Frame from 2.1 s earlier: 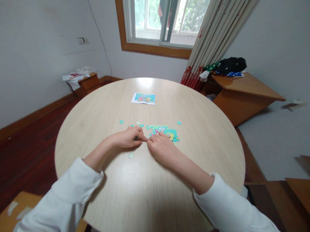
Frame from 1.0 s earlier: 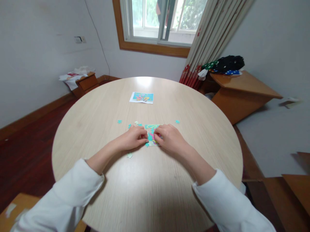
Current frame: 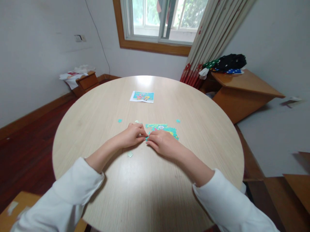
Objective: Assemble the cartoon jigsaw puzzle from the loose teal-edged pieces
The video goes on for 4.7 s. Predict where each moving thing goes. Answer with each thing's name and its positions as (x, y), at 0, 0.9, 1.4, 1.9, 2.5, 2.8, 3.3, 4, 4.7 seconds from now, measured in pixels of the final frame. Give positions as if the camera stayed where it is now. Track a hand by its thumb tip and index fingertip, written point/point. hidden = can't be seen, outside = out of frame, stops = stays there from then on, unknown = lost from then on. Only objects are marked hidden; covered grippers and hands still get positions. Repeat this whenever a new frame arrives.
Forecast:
teal puzzle piece: (148, 142) (148, 140) (145, 127) (149, 132) (176, 131) (180, 140) stops
left hand: (145, 139)/(146, 140) (147, 139)/(145, 141) (147, 129)/(143, 130) (148, 132)/(150, 132) (152, 144)/(157, 141) (153, 150)/(158, 143) (151, 150)/(157, 143) (151, 151)/(158, 143) (152, 144)/(157, 141)
right hand: (146, 143)/(148, 143) (151, 143)/(150, 144) (149, 139)/(151, 140) (149, 134)/(146, 129) (175, 131)/(173, 129) (178, 139)/(177, 138) (179, 138)/(178, 137) (178, 138)/(179, 137) (177, 138)/(181, 135)

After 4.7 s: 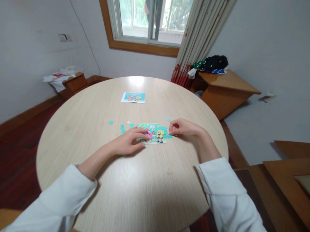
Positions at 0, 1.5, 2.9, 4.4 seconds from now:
left hand: (144, 144)/(149, 140) (134, 130)/(130, 130) (146, 146)/(150, 139) (142, 134)/(144, 136)
right hand: (168, 136)/(172, 133) (165, 130)/(171, 130) (168, 139)/(167, 138) (165, 125)/(171, 126)

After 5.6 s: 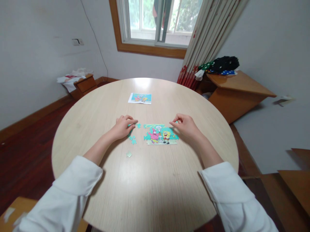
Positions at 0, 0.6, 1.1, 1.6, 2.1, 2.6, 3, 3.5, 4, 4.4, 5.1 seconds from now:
pale green puzzle piece: (135, 122) (134, 124) (146, 136) (145, 142) stops
left hand: (134, 125)/(137, 122) (133, 126)/(132, 127) (146, 137)/(145, 138) (146, 141)/(143, 142) (147, 141)/(143, 143) (145, 141)/(142, 143) (144, 136)/(141, 139) (116, 118)/(113, 119) (120, 123)/(119, 123) (120, 124)/(119, 122) (125, 138)/(127, 138)

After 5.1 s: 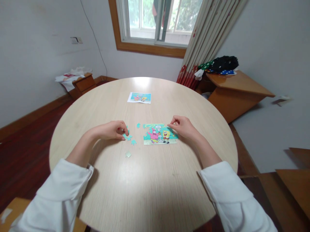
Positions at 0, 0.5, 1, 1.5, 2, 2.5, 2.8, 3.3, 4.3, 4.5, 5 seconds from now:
teal puzzle piece: (125, 135) (126, 135) (149, 130) (150, 131) (150, 131) (157, 129) (149, 131) (148, 130) stops
left hand: (124, 138)/(126, 137) (126, 139)/(122, 138) (152, 133)/(146, 130) (153, 131)/(146, 131) (152, 133)/(147, 133) (141, 121)/(138, 121) (151, 133)/(147, 132) (150, 132)/(147, 129) (148, 126)/(147, 125) (147, 127)/(148, 126) (148, 129)/(149, 129)
right hand: (168, 125)/(172, 127) (168, 124)/(173, 126) (156, 128)/(154, 125) (150, 133)/(149, 128) (150, 132)/(149, 128) (154, 126)/(154, 123) (149, 132)/(148, 130) (147, 135)/(146, 130) (155, 128)/(151, 127) stops

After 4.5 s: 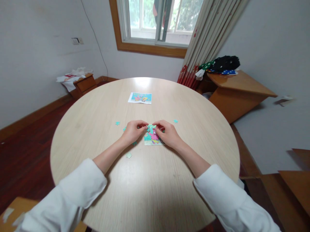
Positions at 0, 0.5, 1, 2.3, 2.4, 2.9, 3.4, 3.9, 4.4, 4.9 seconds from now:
left hand: (148, 128)/(149, 127) (149, 130)/(150, 129) (147, 129)/(150, 128) (147, 128)/(149, 129) (147, 128)/(149, 129) (148, 129)/(148, 130) (144, 125)/(146, 126) (119, 115)/(122, 116) (120, 119)/(119, 121) (118, 122)/(116, 123)
right hand: (156, 129)/(151, 127) (156, 129)/(151, 127) (155, 130)/(150, 128) (155, 131)/(150, 130) (155, 131)/(150, 130) (155, 131)/(150, 130) (157, 129)/(153, 127) (161, 128)/(156, 127) stops

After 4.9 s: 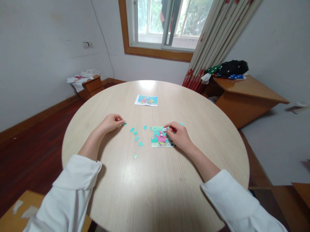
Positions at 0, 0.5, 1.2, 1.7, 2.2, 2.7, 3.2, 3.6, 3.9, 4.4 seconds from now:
pale green puzzle piece: (135, 157) (135, 157) (135, 157) (135, 157) (138, 158) (138, 159) (138, 159) (139, 159) (142, 158) hidden
right hand: (169, 131)/(163, 130) (168, 131)/(164, 130) (166, 131)/(162, 131) (146, 152)/(141, 149) (141, 160)/(137, 155) (140, 160)/(137, 157) (140, 160)/(139, 159) (140, 160)/(138, 159) (141, 160)/(141, 158) (139, 160)/(146, 159)

